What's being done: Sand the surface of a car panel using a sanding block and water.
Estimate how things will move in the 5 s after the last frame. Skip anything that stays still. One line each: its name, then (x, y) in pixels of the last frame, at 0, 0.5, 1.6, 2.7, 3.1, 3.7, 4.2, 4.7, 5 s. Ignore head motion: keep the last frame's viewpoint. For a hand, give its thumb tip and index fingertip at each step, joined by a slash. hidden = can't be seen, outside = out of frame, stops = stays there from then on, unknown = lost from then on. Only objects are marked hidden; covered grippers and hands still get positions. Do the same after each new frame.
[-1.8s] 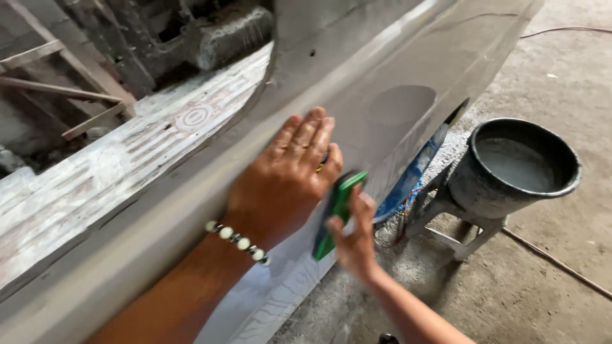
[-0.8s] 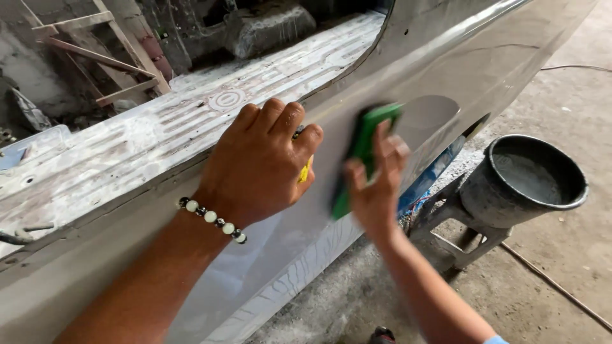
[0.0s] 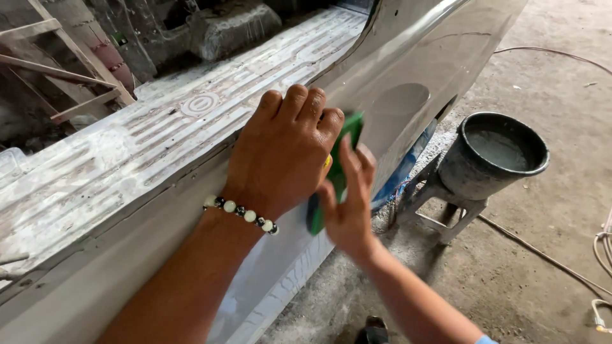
green sanding block: (337, 172) (362, 174) (332, 215) (351, 181) (367, 167) (303, 223) (324, 233) (346, 218) (339, 226)
yellow sponge: (328, 161) (328, 164) (324, 168) (300, 198) (291, 209) (273, 258) (280, 248) hidden hidden
left hand: (324, 144)/(325, 112) (321, 152)/(327, 116) (316, 143)/(324, 116) (361, 110)/(363, 91) (283, 175)/(283, 168) (275, 233)/(273, 206) (277, 232)/(279, 199) (283, 233)/(282, 215) (282, 252)/(286, 227)
right hand: (333, 164)/(358, 127) (350, 172)/(378, 143) (339, 199)/(366, 176) (344, 182)/(373, 152) (353, 169)/(389, 136) (301, 212)/(328, 176) (308, 233)/(340, 198) (336, 212)/(368, 187) (326, 225)/(354, 199)

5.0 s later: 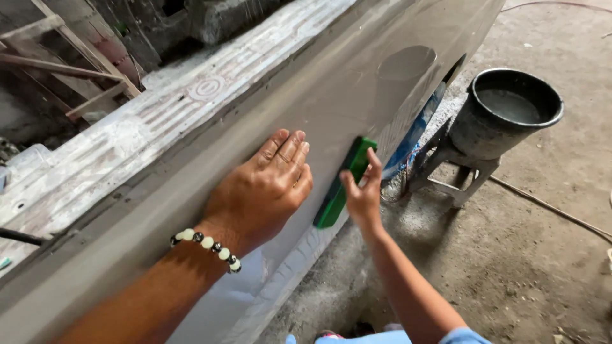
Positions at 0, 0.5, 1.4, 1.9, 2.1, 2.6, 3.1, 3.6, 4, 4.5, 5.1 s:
green sanding block: (345, 183) (331, 209) (340, 189) (322, 202) (327, 192) (327, 174) (276, 240) (247, 231) (262, 227) (300, 206) (270, 245)
yellow sponge: hidden hidden hidden hidden (258, 162) (235, 196) (209, 236) (177, 284) (186, 278) (187, 249) (188, 214)
left hand: (296, 187)/(297, 167) (293, 190)/(299, 166) (293, 187)/(296, 165) (298, 189)/(299, 165) (302, 187)/(301, 162) (232, 190)/(221, 188) (312, 136)/(307, 121) (190, 268)/(189, 243) (194, 273)/(193, 238) (221, 246)/(225, 230) (220, 253)/(211, 246)
right hand: (333, 182)/(359, 156) (329, 200)/(365, 174) (331, 189)/(359, 164) (323, 194)/(353, 165) (315, 198)/(344, 164) (307, 183)/(343, 145) (268, 237)/(306, 197) (247, 234)/(271, 192) (254, 227)/(285, 183) (283, 210)/(316, 176) (265, 246)/(289, 209)

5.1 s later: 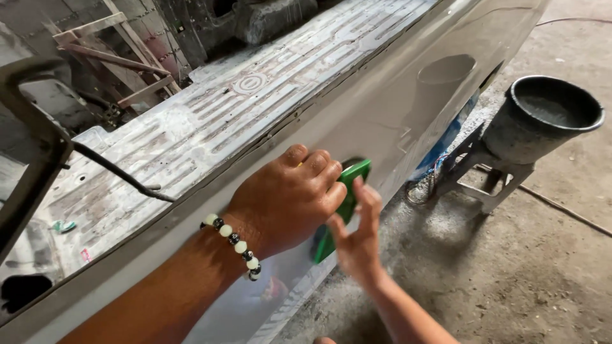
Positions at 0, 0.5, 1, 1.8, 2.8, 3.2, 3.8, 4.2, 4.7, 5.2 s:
green sanding block: (342, 209) (370, 187) (346, 217) (340, 226) (351, 227) (344, 232) (355, 202) (351, 205) (307, 242) (343, 218)
left hand: (325, 199)/(317, 192) (330, 203)/(323, 197) (328, 200)/(320, 193) (330, 201)/(322, 194) (332, 199)/(325, 191) (332, 199)/(324, 192) (335, 199)/(329, 188) (337, 202)/(333, 193) (337, 178)/(331, 168) (288, 234)/(283, 223)
right hand: (334, 212)/(363, 177) (361, 189)/(391, 162) (348, 207)/(377, 179) (344, 216)/(373, 188) (356, 211)/(381, 194) (347, 219)/(373, 198) (343, 206)/(375, 178) (343, 204)/(375, 172) (304, 235)/(338, 202) (327, 223)/(362, 192)

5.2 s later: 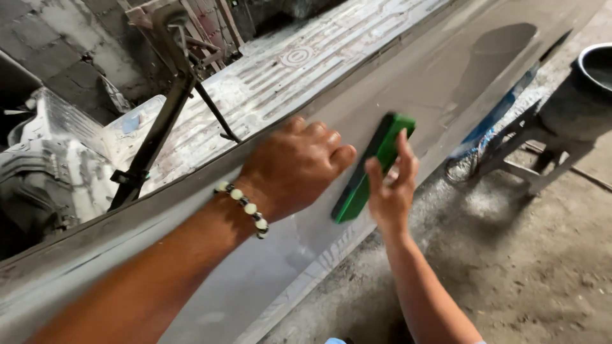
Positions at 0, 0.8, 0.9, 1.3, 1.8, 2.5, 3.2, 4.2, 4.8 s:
green sanding block: (374, 168) (373, 163) (345, 187) (347, 202) (347, 215) (333, 228) (334, 235) (326, 242) (363, 192)
left hand: (335, 163)/(332, 153) (311, 182)/(322, 161) (312, 182)/(323, 161) (312, 182)/(323, 168) (312, 183)/(319, 169) (322, 180)/(319, 167) (323, 181)/(318, 171) (318, 175)/(315, 170) (328, 161)/(329, 148)
right hand: (360, 173)/(392, 145) (364, 161)/(396, 135) (336, 190)/(365, 159) (341, 199)/(372, 170) (341, 212)/(370, 185) (335, 220)/(364, 197) (342, 222)/(369, 204) (312, 245)/(349, 217) (344, 196)/(377, 167)

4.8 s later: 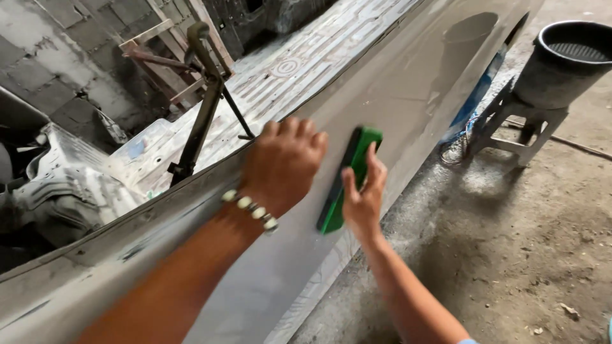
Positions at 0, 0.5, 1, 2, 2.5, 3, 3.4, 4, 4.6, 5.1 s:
green sanding block: (349, 179) (319, 196) (337, 207) (329, 240) (326, 259) (317, 247) (308, 253) (291, 265) (308, 207) (316, 220)
yellow sponge: hidden (295, 191) (295, 197) (291, 204) (293, 205) (296, 206) (312, 182) (280, 207) (240, 238) (232, 252)
left hand: (311, 151)/(310, 139) (298, 185)/(299, 154) (292, 171)/(294, 158) (289, 174)/(288, 166) (292, 177)/(291, 169) (294, 178)/(293, 171) (306, 157)/(303, 148) (315, 142)/(309, 143) (243, 211)/(248, 181) (233, 218)/(242, 189)
right hand: (332, 184)/(359, 154) (316, 192)/(338, 160) (328, 205)/(354, 178) (331, 228)/(352, 211) (328, 246)/(349, 232) (309, 250)/(334, 225) (302, 250)/(327, 222) (285, 259)/(312, 229) (301, 201)/(325, 166) (304, 219)/(332, 192)

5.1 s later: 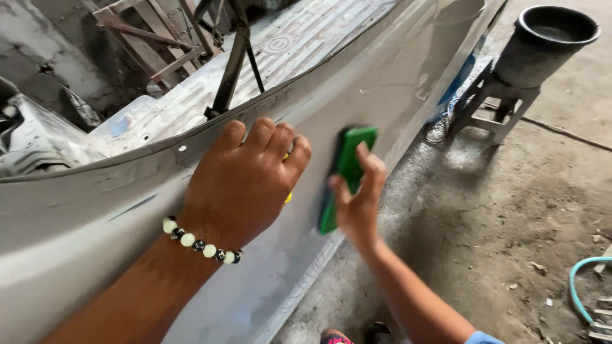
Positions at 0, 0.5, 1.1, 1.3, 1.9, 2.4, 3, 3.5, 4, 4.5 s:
green sanding block: (347, 179) (327, 215) (322, 238) (336, 232) (336, 238) (326, 244) (304, 276) (308, 249) (349, 169) (291, 242)
yellow sponge: (288, 197) (292, 221) (292, 223) (291, 220) (298, 219) hidden hidden hidden (284, 193) hidden
left hand: (288, 166)/(296, 138) (297, 190)/(298, 169) (295, 194)/(298, 173) (295, 193)/(297, 173) (301, 190)/(305, 171) (313, 169)/(309, 159) (259, 205)/(248, 202) (308, 134)/(297, 127) (278, 175)/(278, 143) (280, 171)/(283, 141)
right hand: (334, 179)/(363, 151) (319, 211)/(348, 183) (322, 230)/(352, 202) (331, 226)/(360, 204) (334, 231)/(358, 212) (327, 233)/(353, 214) (300, 267)/(332, 235) (302, 244)/(334, 206) (333, 163)/(360, 125) (289, 225)/(314, 195)

